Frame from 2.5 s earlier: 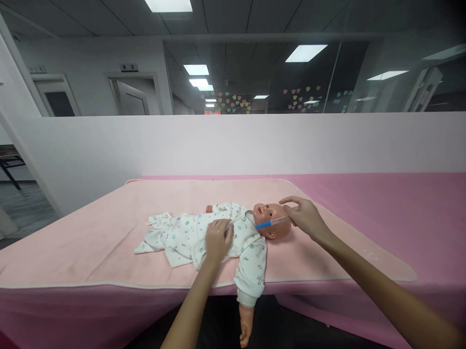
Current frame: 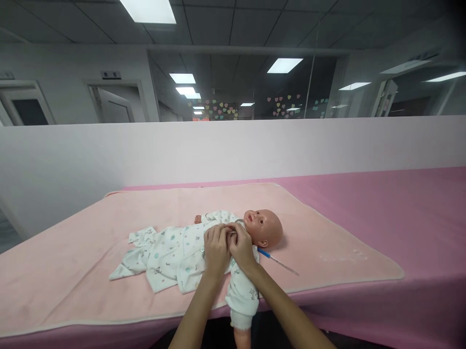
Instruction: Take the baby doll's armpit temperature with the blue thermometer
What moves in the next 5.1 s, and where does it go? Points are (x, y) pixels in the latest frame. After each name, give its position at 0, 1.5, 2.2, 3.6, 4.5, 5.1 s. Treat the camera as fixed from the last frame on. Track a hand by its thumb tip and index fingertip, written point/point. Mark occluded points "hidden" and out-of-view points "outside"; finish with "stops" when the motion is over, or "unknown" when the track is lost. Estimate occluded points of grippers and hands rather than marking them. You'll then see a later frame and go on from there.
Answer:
left hand: (230, 235)/(231, 231) (213, 241)/(216, 239) (213, 241)/(216, 238) (196, 248)/(202, 246) (198, 247)/(204, 246) (202, 246)/(208, 246)
right hand: (235, 235)/(226, 227) (222, 241)/(215, 236) (221, 240)/(212, 240) (222, 242)/(214, 240) (206, 250)/(201, 251) (214, 244)/(210, 243)

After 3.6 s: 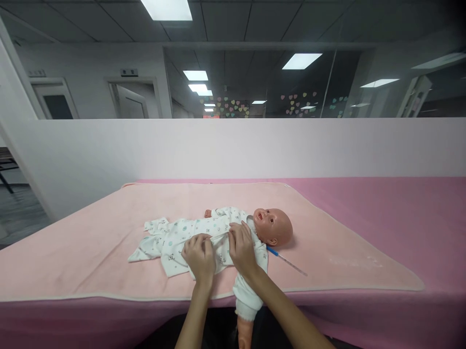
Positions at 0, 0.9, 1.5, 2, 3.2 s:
left hand: (207, 239)/(213, 238) (209, 239)/(214, 239) (213, 238)/(218, 239) (220, 215)/(223, 210) (224, 214)/(221, 218)
right hand: (232, 235)/(225, 233) (216, 242)/(212, 243) (224, 237)/(220, 236) (287, 253)/(280, 248) (301, 270)/(297, 267)

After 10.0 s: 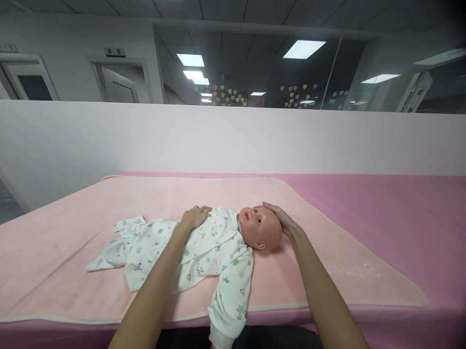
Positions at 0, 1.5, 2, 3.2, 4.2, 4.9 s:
left hand: (209, 208)/(210, 211) (204, 209)/(204, 217) (204, 209)/(204, 217) (205, 209)/(206, 215) (236, 233)/(235, 223) (211, 199)/(213, 210)
right hand: (262, 203)/(254, 208) (262, 204)/(255, 208) (273, 199)/(267, 204) (263, 209)/(254, 210) (265, 202)/(258, 209) (265, 202)/(262, 206)

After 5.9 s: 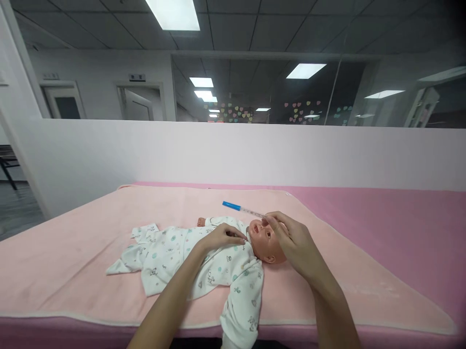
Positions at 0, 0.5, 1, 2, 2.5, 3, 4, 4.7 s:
blue-capped glass thermometer: (244, 210) (242, 215) (235, 221) (299, 284) stops
left hand: (245, 243)/(246, 241) (246, 243)/(246, 242) (246, 241)/(245, 241) (233, 221)/(234, 221) (234, 220)/(234, 219) (240, 231)/(240, 231) (237, 239)/(242, 234) (234, 237)/(236, 237)
right hand: (269, 217)/(262, 229) (267, 223)/(263, 243) (260, 228)/(251, 236) (247, 240)/(242, 231) (247, 242)/(241, 232) (241, 236)/(237, 231) (243, 240)/(241, 231) (240, 240)/(236, 236)

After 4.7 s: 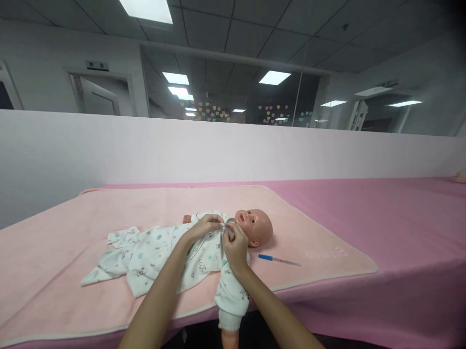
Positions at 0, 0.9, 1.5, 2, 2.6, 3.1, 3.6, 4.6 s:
left hand: (222, 228)/(224, 228) (204, 239)/(211, 221) (208, 230)/(212, 228) (208, 233)/(214, 232) (211, 237)/(214, 234) (210, 237)/(211, 235) (208, 238)/(209, 236) (208, 240)/(205, 239)
right hand: (228, 229)/(224, 227) (225, 231)/(218, 224) (210, 238)/(209, 238) (210, 235)/(206, 235) (213, 236)/(208, 235) (212, 237)/(207, 236) (214, 238)/(209, 239) (215, 235)/(210, 235)

